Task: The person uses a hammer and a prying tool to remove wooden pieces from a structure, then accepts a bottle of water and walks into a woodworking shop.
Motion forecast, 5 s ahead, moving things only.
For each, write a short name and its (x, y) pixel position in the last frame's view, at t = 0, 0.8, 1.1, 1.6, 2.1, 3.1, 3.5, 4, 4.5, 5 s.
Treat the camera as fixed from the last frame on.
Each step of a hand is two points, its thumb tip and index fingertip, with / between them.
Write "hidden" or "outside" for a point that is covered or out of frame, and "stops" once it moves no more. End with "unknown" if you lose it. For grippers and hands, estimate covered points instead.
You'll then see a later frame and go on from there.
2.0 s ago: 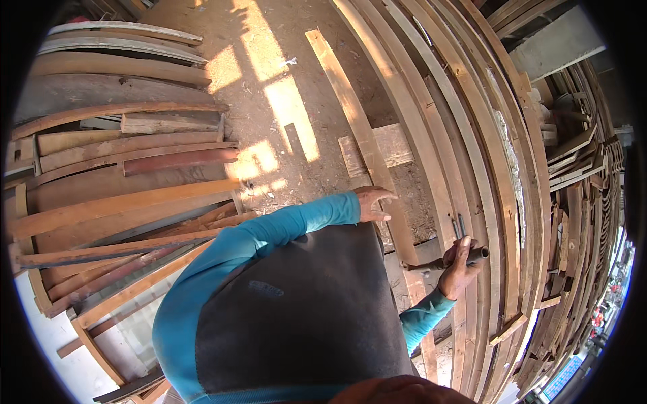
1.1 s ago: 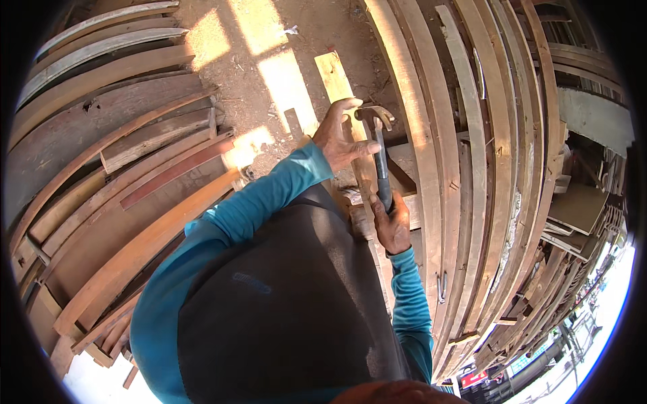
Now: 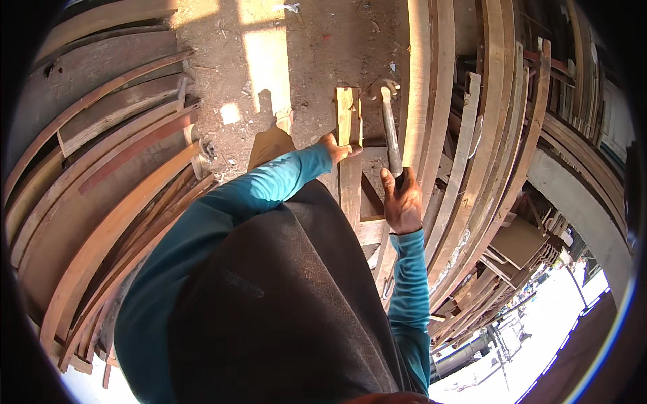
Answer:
claw hammer with black grip: (391, 136) (396, 132) (428, 150) (398, 170) (359, 177) (325, 138) (399, 181) (396, 180) (431, 180) (387, 142)
long narrow wooden plank: (350, 187) (359, 197) (345, 206) (328, 198) (313, 193) (344, 185) (346, 204) (345, 197) (351, 203) (362, 200)
left hand: (359, 149)/(356, 131) (356, 153)/(353, 142) (343, 155)/(352, 145) (322, 128)/(347, 140) (304, 119)/(331, 143) (325, 123)/(341, 134) (322, 126)/(336, 134) (319, 124)/(333, 137) (324, 127)/(338, 141) (344, 131)/(344, 131)
right hand: (386, 168)/(397, 169) (383, 170)/(393, 172) (395, 176)/(396, 184) (369, 193)/(369, 196) (345, 206)/(351, 201) (315, 174)/(319, 179) (381, 172)/(377, 184) (371, 176)/(368, 188) (410, 180)/(410, 190) (383, 168)/(397, 168)

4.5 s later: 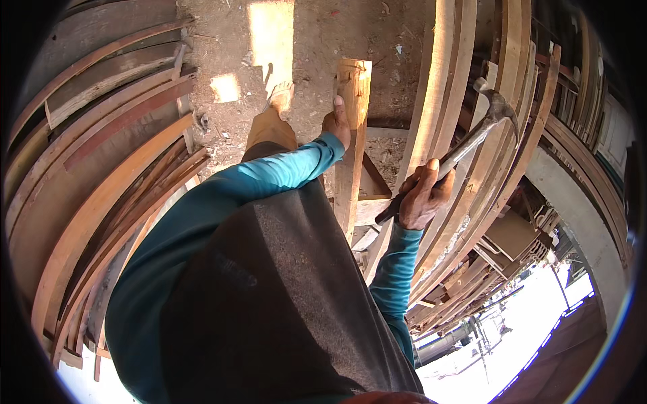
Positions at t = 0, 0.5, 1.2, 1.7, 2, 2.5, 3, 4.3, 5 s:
claw hammer with black grip: (453, 159) (408, 116) (499, 149) (506, 141) (415, 132) (407, 137) (409, 139) (425, 169) (428, 92)
long narrow wooden plank: (347, 182) (355, 180) (359, 177) (360, 180) (361, 177) (358, 176) (359, 179) (369, 185) (369, 181)
left hand: (336, 97)/(347, 115) (356, 103)/(353, 105) (362, 104)/(355, 106) (368, 110)/(356, 115) (365, 119)/(359, 112) (365, 119)/(356, 121) (364, 129)/(358, 120) (388, 68)/(388, 73) (392, 67)/(395, 73)
right hand: (433, 156)/(430, 167) (403, 143)/(417, 144) (447, 150)/(444, 155) (478, 139)/(461, 151) (419, 141)/(412, 150) (415, 143)/(411, 156) (417, 148)/(412, 158) (418, 186)/(433, 170) (460, 40)/(457, 63)

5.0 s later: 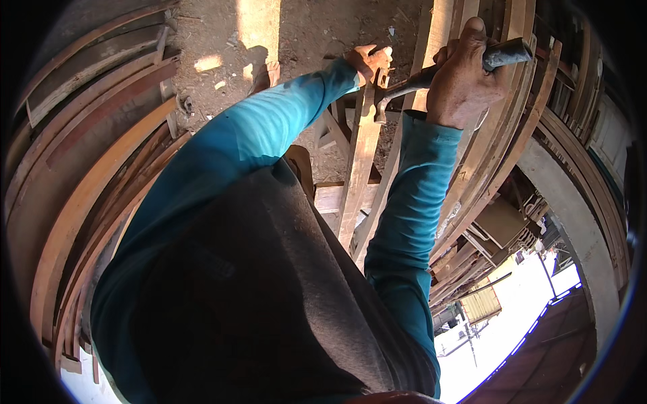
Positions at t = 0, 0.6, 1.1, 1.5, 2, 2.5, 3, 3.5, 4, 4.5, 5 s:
claw hammer with black grip: (430, 77) (430, 97) (422, 184) (407, 210) (399, 218) (391, 233) (404, 276) (344, 300) (335, 298) (365, 307) (439, 241)
long narrow wooden plank: (359, 167) (356, 179) (355, 170) (354, 174) (356, 171) (352, 173) (350, 235) (342, 272) (338, 218) (358, 210) (353, 202)
left hand: (387, 49)/(389, 55) (389, 56)/(387, 58) (388, 57)/(384, 59) (387, 68)/(385, 70) (391, 67)/(385, 67) (387, 68)/(382, 69) (360, 146)/(372, 146) (324, 265)/(335, 267) (329, 216)/(342, 202) (353, 226)/(361, 229) (402, 73)/(391, 62)
right hand: (468, 25)/(462, 49) (472, 63)/(461, 84) (471, 192)/(456, 193) (431, 202)/(424, 205) (452, 227)/(445, 220) (407, 269)/(402, 257) (388, 292)/(383, 289) (348, 298)/(341, 294) (352, 294)/(338, 295) (390, 312)/(374, 311) (472, 245)/(454, 245)

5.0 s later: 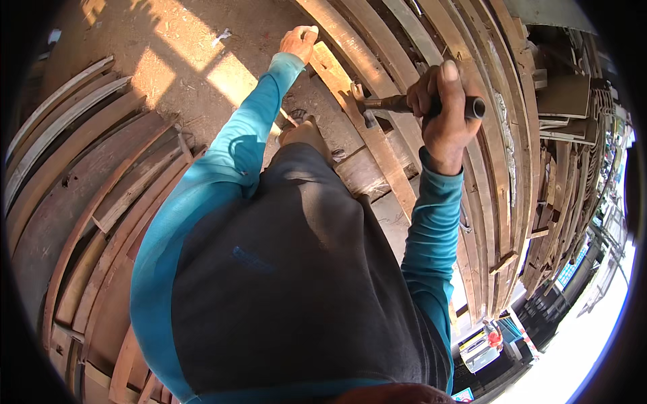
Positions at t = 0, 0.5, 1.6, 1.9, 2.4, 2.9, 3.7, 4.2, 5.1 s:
claw hammer with black grip: (402, 104) (307, 31) (408, 59) (435, 112) (424, 82) (493, 189) (408, 390) (431, 374) (471, 263)
long narrow wooden plank: (389, 167) (398, 167) (383, 170) (385, 174) (387, 172) (369, 161) (449, 307) stops
left hand: (317, 32)/(311, 34) (330, 42)/(336, 44) (324, 39)/(320, 47) (319, 37)/(318, 49) (319, 35)/(318, 47) (343, 82)/(367, 62) (389, 272)/(411, 278) (404, 304)/(408, 301) (466, 237)/(474, 234)
right hand: (447, 70)/(435, 96) outside (459, 69)/(449, 85) (496, 143)/(478, 153) (407, 51)/(405, 70) (468, 204)/(452, 200) (396, 342)/(385, 340) (423, 363)/(426, 352) (390, 353)/(382, 354)

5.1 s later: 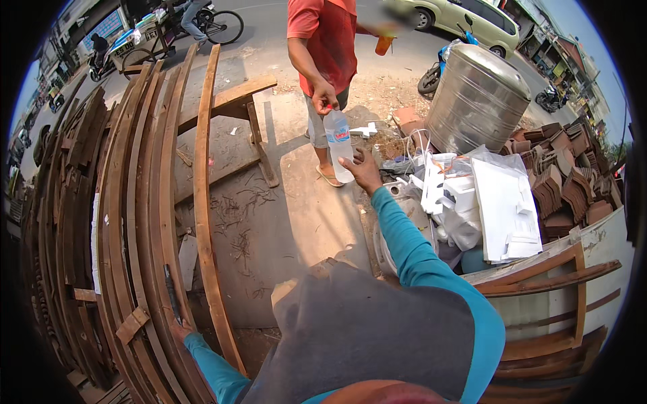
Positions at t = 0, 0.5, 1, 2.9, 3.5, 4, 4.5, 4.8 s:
claw hammer with black grip: (173, 301) (174, 303) (171, 302) (177, 320) stops
clear water bottle with red cap: (340, 145) (352, 184) (343, 233) (263, 243) (242, 273) (191, 301) (191, 298) (204, 296)
left hand: (183, 319)/(172, 317) (184, 325)/(176, 326) (181, 321)/(169, 325) (249, 264)/(273, 244) (241, 286)/(262, 269) (203, 308)/(218, 289) (201, 305)/(215, 288) (205, 311)/(222, 291)
right hand: (341, 160)/(356, 149) (341, 184)/(358, 167) (333, 234)/(347, 218) (272, 273)/(256, 214) (282, 299)/(256, 240) (364, 330)/(327, 297) (355, 323)/(318, 301) (298, 318)/(257, 274)

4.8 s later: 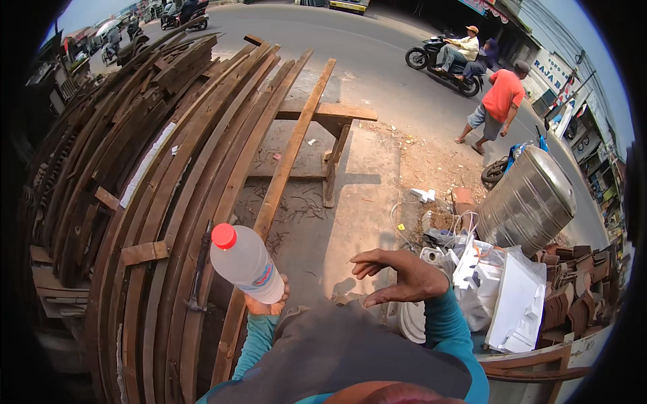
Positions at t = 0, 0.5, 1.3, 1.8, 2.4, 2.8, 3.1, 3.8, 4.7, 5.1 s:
clear water bottle with red cap: (250, 266) (268, 276) (294, 293) (255, 380) outside outside hidden hidden hidden hidden
left hand: (241, 278)/(269, 269) (245, 296)/(274, 277) (293, 343)/(307, 312) outside outside outside outside unknown
right hand: (370, 312)/(351, 263) (287, 315)/(257, 265) (315, 312)/(286, 296) (254, 382)/(232, 375) outside outside unknown

